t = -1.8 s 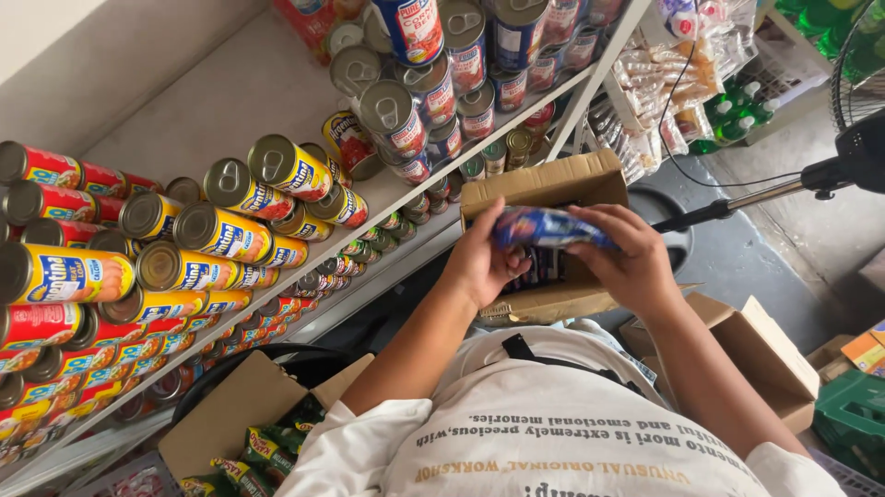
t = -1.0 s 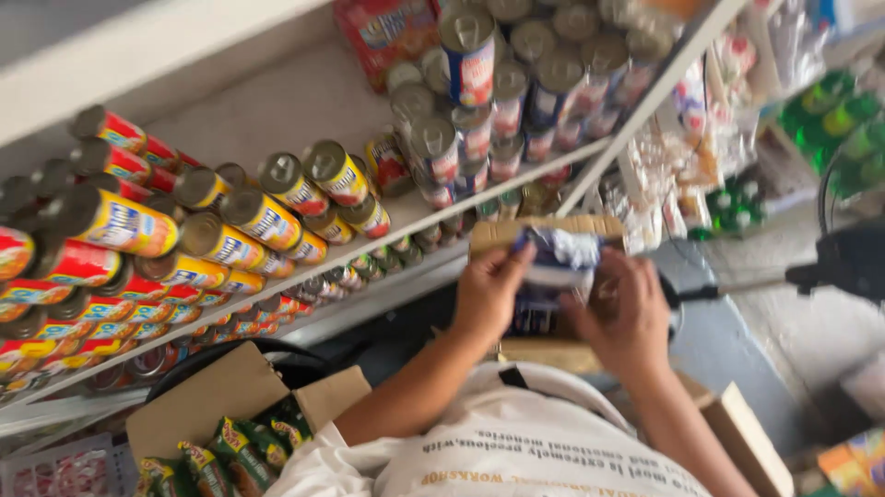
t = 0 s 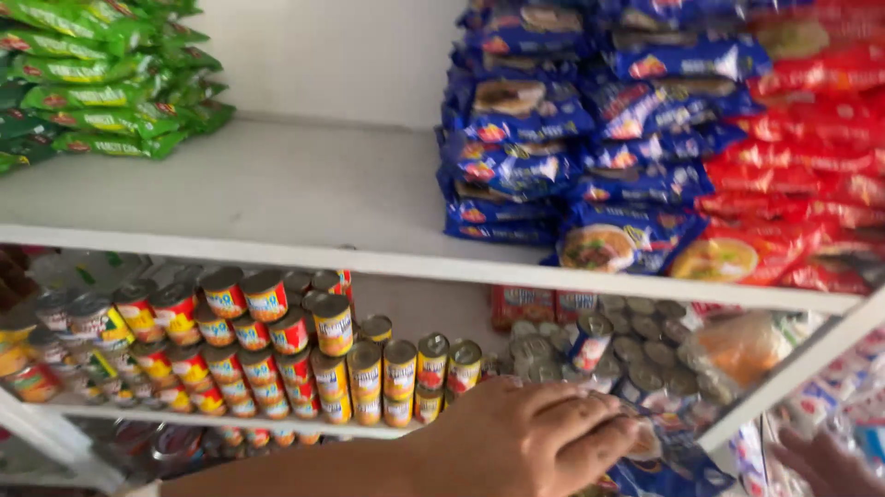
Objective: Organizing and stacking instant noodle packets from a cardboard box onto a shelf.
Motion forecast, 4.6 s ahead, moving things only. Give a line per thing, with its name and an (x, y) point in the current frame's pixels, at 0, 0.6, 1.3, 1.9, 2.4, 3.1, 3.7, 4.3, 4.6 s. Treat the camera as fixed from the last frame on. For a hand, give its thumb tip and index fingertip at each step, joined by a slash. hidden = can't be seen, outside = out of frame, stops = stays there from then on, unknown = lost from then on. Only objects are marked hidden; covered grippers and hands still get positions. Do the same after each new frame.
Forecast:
blue instant noodle packet: (661, 449) (759, 16) outside outside outside outside outside hidden hidden
left hand: (601, 478)/(624, 427) (526, 0)/outside outside outside outside outside outside (528, 198)/(556, 161) (575, 412)/(602, 371)
right hand: (725, 473)/(731, 444) (799, 127)/(797, 119) outside outside outside (595, 36)/(591, 38) outside (572, 226)/(576, 180) (639, 459)/(621, 401)

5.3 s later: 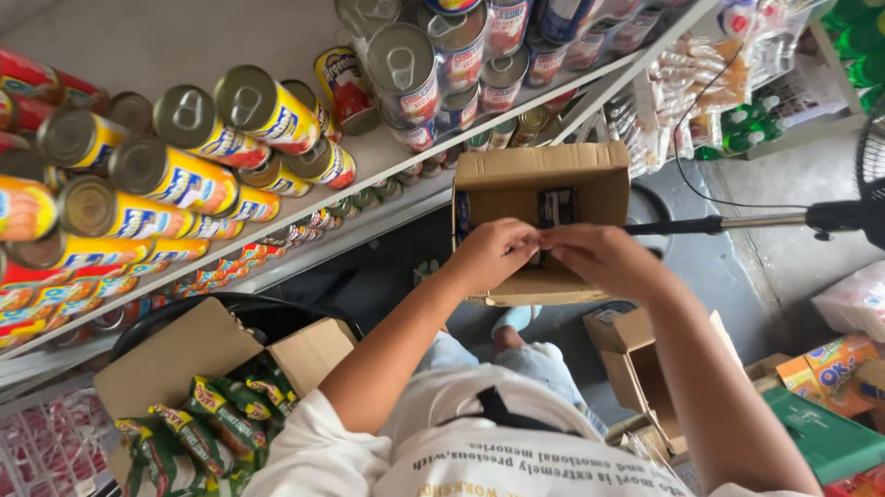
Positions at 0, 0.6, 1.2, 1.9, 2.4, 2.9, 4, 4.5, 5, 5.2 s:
blue instant noodle packet: hidden hidden (527, 248) (548, 251) (537, 259) (559, 277) (526, 242) hidden hidden hidden
left hand: (536, 250)/(540, 243) (512, 250)/(508, 242) (496, 236)/(488, 229) (524, 212)/(518, 226) (490, 214)/(502, 230) (516, 255)/(517, 251) (429, 230)/(456, 232) unknown
right hand: (557, 257)/(544, 246) (554, 244)/(539, 224) (534, 245)/(533, 241) (574, 232)/(568, 240) (565, 292)/(571, 231) (610, 256)/(588, 240) unknown

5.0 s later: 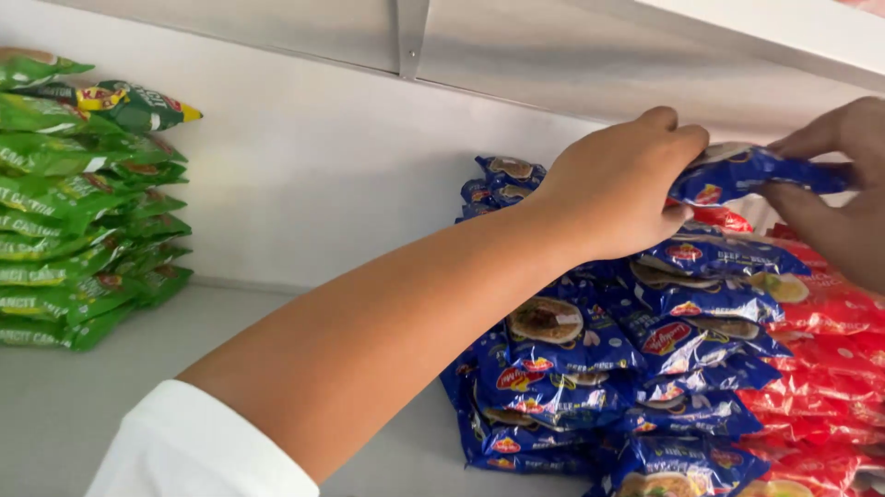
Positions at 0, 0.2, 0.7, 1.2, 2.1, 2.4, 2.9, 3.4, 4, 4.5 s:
blue instant noodle packet: (754, 171) (688, 172) (654, 176) (634, 196) (638, 187) stops
left hand: (679, 208)/(693, 154) (665, 192)/(668, 148) (628, 194)/(637, 164) (597, 209)/(608, 195) (615, 178)/(621, 138) (624, 335)/(627, 313) outside outside outside outside
right hand: (781, 177)/(794, 145) (712, 182)/(732, 157) (690, 180)/(682, 167) (669, 198)/(654, 195) (878, 223)/(837, 208) unknown

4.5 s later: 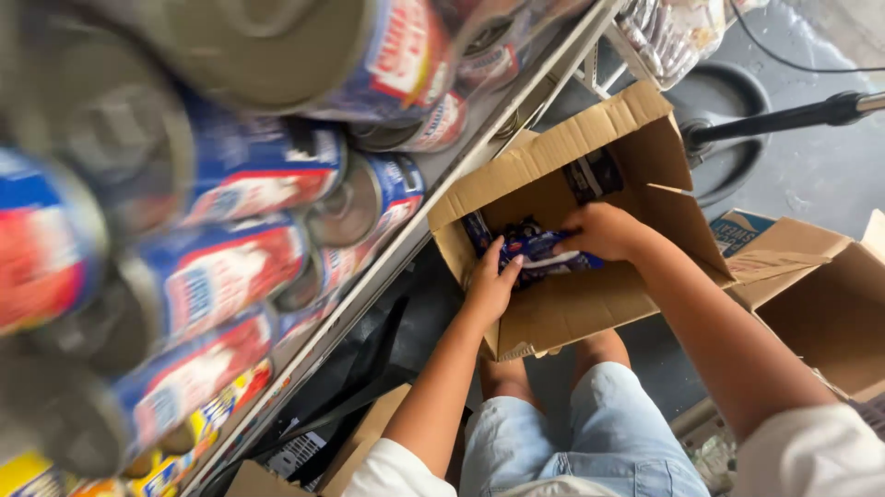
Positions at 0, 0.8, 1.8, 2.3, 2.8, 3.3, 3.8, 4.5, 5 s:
blue instant noodle packet: (550, 254) (545, 437) outside hidden hidden hidden hidden hidden hidden
left hand: (521, 257)/(500, 234) (431, 398)/(436, 389) outside unknown
right hand: (561, 254)/(567, 233) (633, 318)/(617, 285) (738, 489)/(683, 424) unknown

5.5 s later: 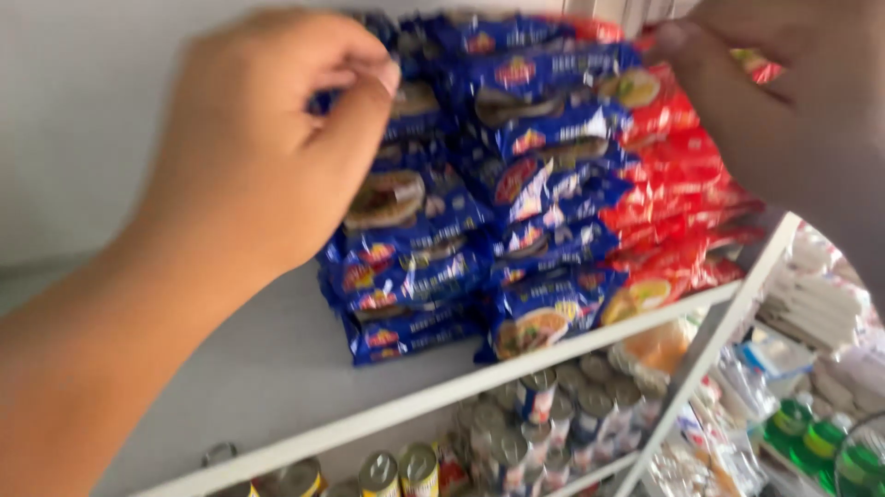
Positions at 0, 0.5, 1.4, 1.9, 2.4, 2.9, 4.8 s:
blue instant noodle packet: hidden hidden hidden outside outside outside (704, 489)
left hand: (387, 82)/(384, 74) outside/(625, 467) outside outside outside outside (603, 492)/(633, 443)
right hand: (671, 73)/(659, 71) outside/(676, 447) outside outside outside outside unknown

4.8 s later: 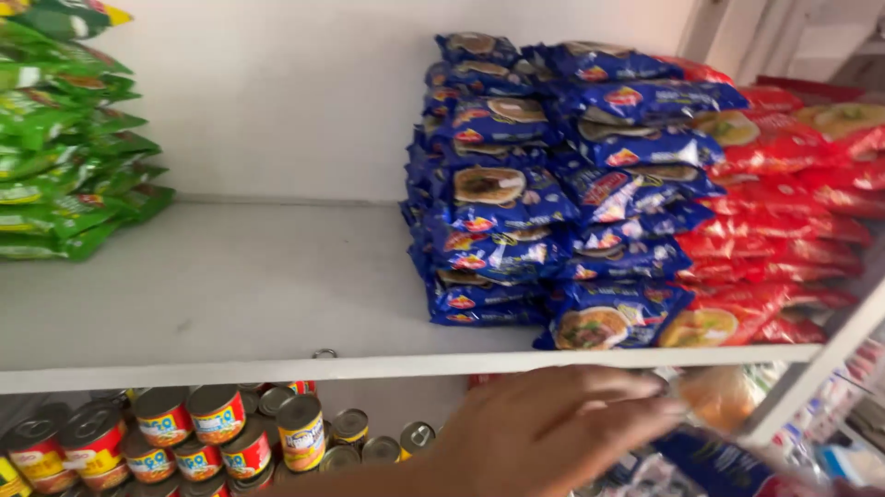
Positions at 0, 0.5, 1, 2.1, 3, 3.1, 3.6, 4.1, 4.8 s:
blue instant noodle packet: (705, 463) (617, 25) (501, 23) (514, 54) hidden hidden hidden hidden hidden
left hand: (615, 455)/(649, 410) (551, 72)/outside (484, 35)/(481, 23) (492, 72)/(488, 36) (611, 311)/(643, 250) (653, 426)/(689, 366) outside outside outside

